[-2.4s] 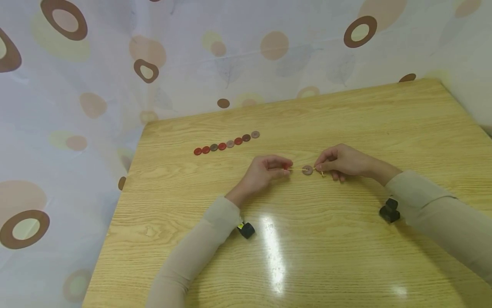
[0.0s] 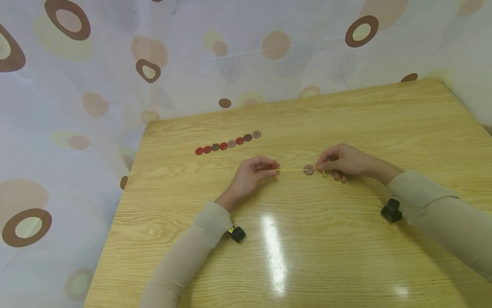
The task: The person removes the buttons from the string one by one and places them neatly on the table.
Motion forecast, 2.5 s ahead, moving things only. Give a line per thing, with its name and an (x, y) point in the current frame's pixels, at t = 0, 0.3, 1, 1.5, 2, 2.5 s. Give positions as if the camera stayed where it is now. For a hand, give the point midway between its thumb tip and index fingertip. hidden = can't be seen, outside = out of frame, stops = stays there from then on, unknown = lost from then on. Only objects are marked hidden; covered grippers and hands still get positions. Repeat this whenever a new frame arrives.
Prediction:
red button: (274, 167) (273, 167) (268, 167) (265, 167) (262, 167) (259, 167)
left hand: (281, 169) (279, 169) (274, 169) (271, 169) (268, 169) (265, 169)

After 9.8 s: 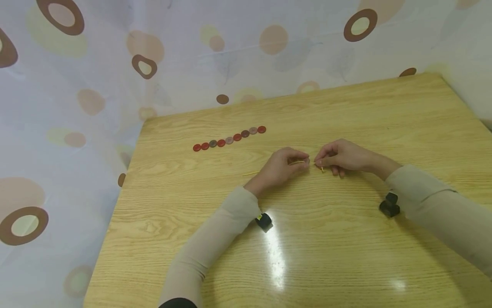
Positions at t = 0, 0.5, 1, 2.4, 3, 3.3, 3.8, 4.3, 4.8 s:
pinkish-gray button: (307, 162) (307, 162) (304, 161) (298, 162) (295, 163) (293, 164) (290, 164) (288, 165) (285, 165)
yellow string: (312, 163) (312, 163) (310, 162) (308, 163) (306, 163) (304, 163) (303, 164) stops
left hand: (312, 161) (311, 161) (309, 160) (304, 164) (300, 164) (298, 165) (296, 166) (294, 167) (291, 167)

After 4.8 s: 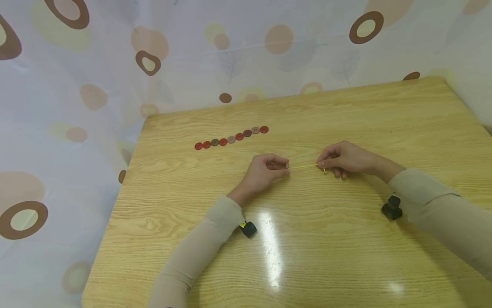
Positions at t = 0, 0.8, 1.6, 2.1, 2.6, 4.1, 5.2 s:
pinkish-gray button: (288, 165) (283, 165) (278, 165) (275, 165) (272, 165) (263, 166) (253, 167)
yellow string: (303, 166) (301, 166) (298, 166) (297, 166) (295, 166) (291, 166) (287, 166)
left hand: (293, 167) (288, 168) (284, 167) (281, 167) (278, 167) (270, 168) (260, 168)

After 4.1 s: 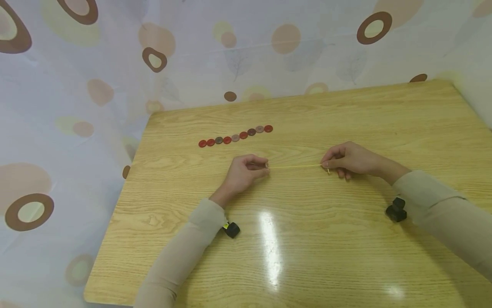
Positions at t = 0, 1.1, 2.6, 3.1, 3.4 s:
pinkish-gray button: (267, 165) (257, 166) (247, 164) (244, 164) (243, 163)
left hand: (273, 167) (264, 167) (254, 166) (251, 165) (250, 164)

